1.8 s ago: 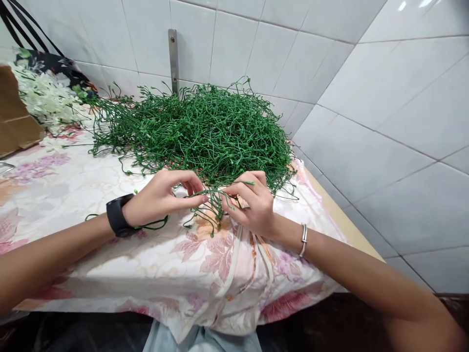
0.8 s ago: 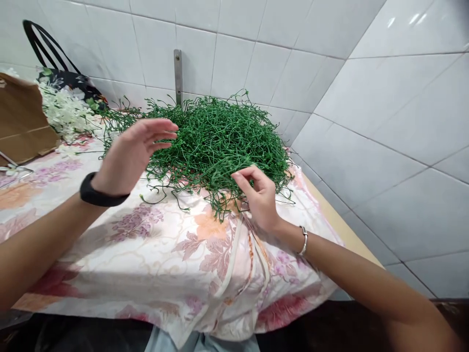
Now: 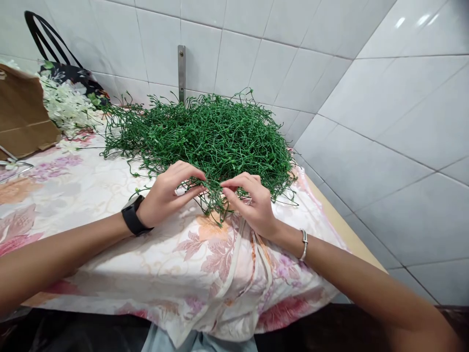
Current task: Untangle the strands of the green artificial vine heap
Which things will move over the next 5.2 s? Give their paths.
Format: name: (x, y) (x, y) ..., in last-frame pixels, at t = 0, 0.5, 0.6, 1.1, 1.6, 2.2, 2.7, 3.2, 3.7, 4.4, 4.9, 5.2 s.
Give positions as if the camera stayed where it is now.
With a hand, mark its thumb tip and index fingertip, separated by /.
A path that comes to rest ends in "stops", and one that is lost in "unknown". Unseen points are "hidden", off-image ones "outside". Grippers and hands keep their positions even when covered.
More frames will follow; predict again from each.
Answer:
small tangle of green vine strands: (214, 200) (217, 206) (217, 201) (216, 198) (212, 211) (210, 212) (214, 213) (215, 215) (216, 215) (217, 217) (215, 206) (215, 205)
long green vine sprig with buds: (145, 189) (145, 189) (145, 189) (147, 191) (148, 192) (146, 194) (145, 197) (143, 200) stops
left hand: (205, 189)/(207, 183) (210, 201)/(216, 195) (205, 193)/(210, 190) (196, 179)/(202, 173) (209, 204)/(217, 199) (211, 211)/(209, 207) (216, 216)/(210, 212) (219, 217)/(213, 214) (218, 216)/(213, 214) (220, 216)/(213, 214) (205, 199)/(207, 197) (206, 197)/(210, 192)
right hand: (227, 191)/(223, 187) (224, 196)/(224, 196) (233, 184)/(233, 188) (241, 175)/(241, 173) (213, 219)/(214, 201) (214, 211)/(218, 211) (215, 214)/(228, 220) (216, 215)/(232, 225) (218, 214)/(232, 225) (217, 214)/(233, 226) (230, 191)/(243, 205) (226, 189)/(231, 191)

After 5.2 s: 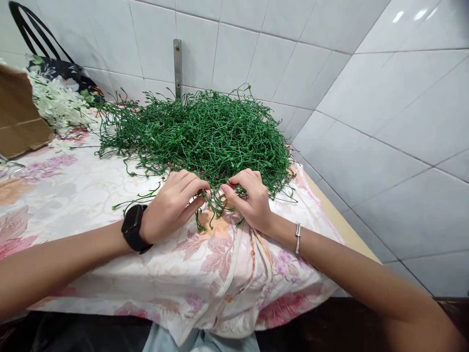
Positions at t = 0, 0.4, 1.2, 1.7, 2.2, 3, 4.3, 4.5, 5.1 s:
left hand: (205, 196)/(209, 190) (209, 202)/(214, 182) (212, 204)/(214, 193) (209, 199)/(211, 190) (208, 202)/(209, 196) (211, 218)/(208, 217) (206, 205)/(196, 212) stops
right hand: (225, 187)/(231, 189) (225, 194)/(222, 189) (221, 202)/(221, 198) (227, 200)/(218, 196) (219, 203)/(219, 199) (216, 208)/(227, 212) (223, 203)/(224, 208) (224, 202)/(225, 210) (218, 203)/(217, 201)

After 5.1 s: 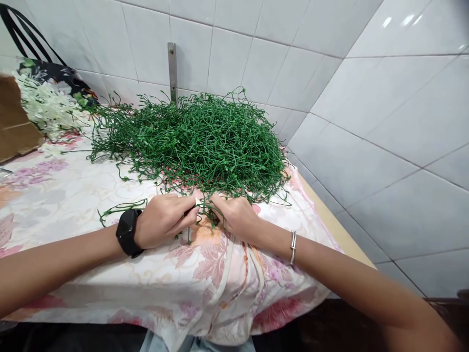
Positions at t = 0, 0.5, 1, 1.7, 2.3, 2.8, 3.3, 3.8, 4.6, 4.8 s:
small tangle of green vine strands: (207, 210) (208, 209) (213, 217) (211, 203) (212, 200) (206, 202) (207, 206) (215, 203) (209, 200) (209, 205)
long green vine sprig with buds: (126, 206) (126, 206) (119, 220) (122, 206) (122, 207) (124, 206) (129, 205) stops
left hand: (197, 209)/(187, 217) (200, 211)/(190, 220) (199, 227)/(187, 237) (191, 199)/(185, 208) (195, 200)/(186, 202) (202, 204)/(191, 198) (207, 211)/(197, 206) (199, 197)/(203, 188) (197, 199)/(206, 180) (197, 202)/(211, 183)
right hand: (211, 207)/(211, 205) (213, 202)/(218, 208) (224, 184)/(233, 201) (234, 177)/(223, 185) (241, 172)/(225, 163) (216, 205)/(208, 192) (217, 202)/(212, 195) (230, 182)/(232, 188) (218, 197)/(214, 190) (214, 203)/(208, 197)

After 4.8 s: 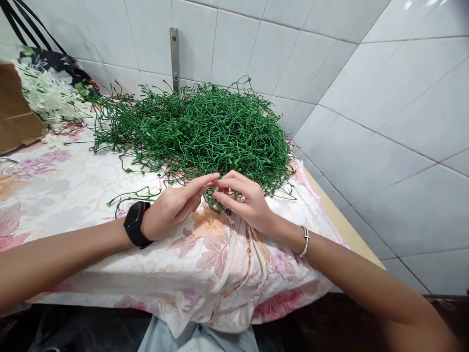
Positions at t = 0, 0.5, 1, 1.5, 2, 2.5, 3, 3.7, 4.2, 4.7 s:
small tangle of green vine strands: (213, 198) (212, 196) (209, 200) (212, 201) (214, 201) (217, 207) stops
left hand: (201, 194)/(215, 175) (212, 203)/(206, 182) (204, 199)/(207, 189) (210, 200)/(208, 188) (205, 194)/(206, 187) (211, 205)/(214, 196) (210, 206)/(211, 202) (202, 201)/(213, 199) (201, 198)/(211, 199) (199, 198)/(209, 200)
right hand: (218, 195)/(212, 189) (220, 199)/(220, 202) (220, 199)/(215, 202) (223, 198)/(217, 199) (225, 192)/(216, 185) (219, 193)/(221, 184) (217, 197)/(217, 197) (219, 197)/(217, 205) (221, 194)/(219, 199) (222, 191)/(221, 197)

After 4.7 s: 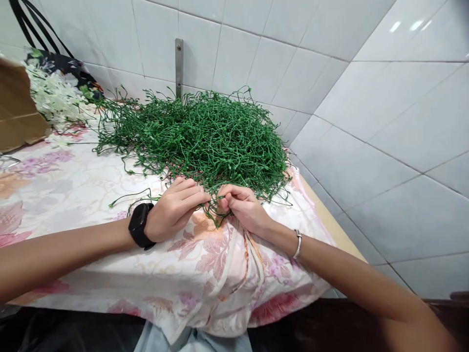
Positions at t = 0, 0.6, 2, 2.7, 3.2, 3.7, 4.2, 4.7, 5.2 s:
small tangle of green vine strands: (215, 208) (214, 209) (213, 204) (210, 207) (215, 202) (226, 199) (234, 200) (233, 209) (227, 212)
long green vine sprig with buds: (135, 198) (135, 198) (135, 198) (135, 198) (144, 194) (144, 211) stops
left hand: (200, 200)/(209, 203) (199, 199)/(209, 203) (209, 196)/(213, 192) (208, 200)/(207, 204) (179, 156)/(175, 160) unknown
right hand: (222, 194)/(221, 200) (222, 196)/(222, 201) (222, 197)/(212, 189) (217, 202)/(209, 197) (236, 183)/(234, 182) (250, 178)/(245, 178) (249, 183)/(240, 189) (240, 208)/(241, 216) (234, 218)/(249, 224)

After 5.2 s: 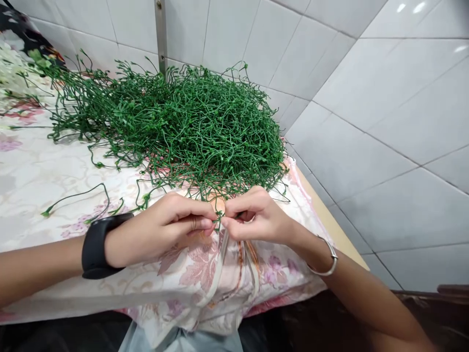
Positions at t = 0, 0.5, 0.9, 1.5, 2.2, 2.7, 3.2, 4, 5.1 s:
small tangle of green vine strands: (218, 215) (215, 209) (212, 212) (212, 215) (212, 211) (208, 204) stops
tiny green vine piece: hidden (222, 201) (213, 206) (214, 210) (217, 204) hidden hidden (209, 209) (384, 106)
left hand: (214, 219)/(214, 232) (210, 206)/(216, 206) (210, 213)/(206, 216) (203, 221)/(205, 231) (210, 213)/(212, 205) (208, 201)/(215, 172) (203, 197)/(210, 199) (206, 216)/(203, 223) (201, 188)/(208, 184)
right hand: (227, 221)/(245, 228) (225, 208)/(228, 216) (217, 214)/(219, 220) (221, 206)/(236, 221) (220, 209)/(220, 212) (224, 202)/(208, 198) (235, 192)/(223, 186) (215, 212)/(220, 218) (386, 113)/(368, 107)

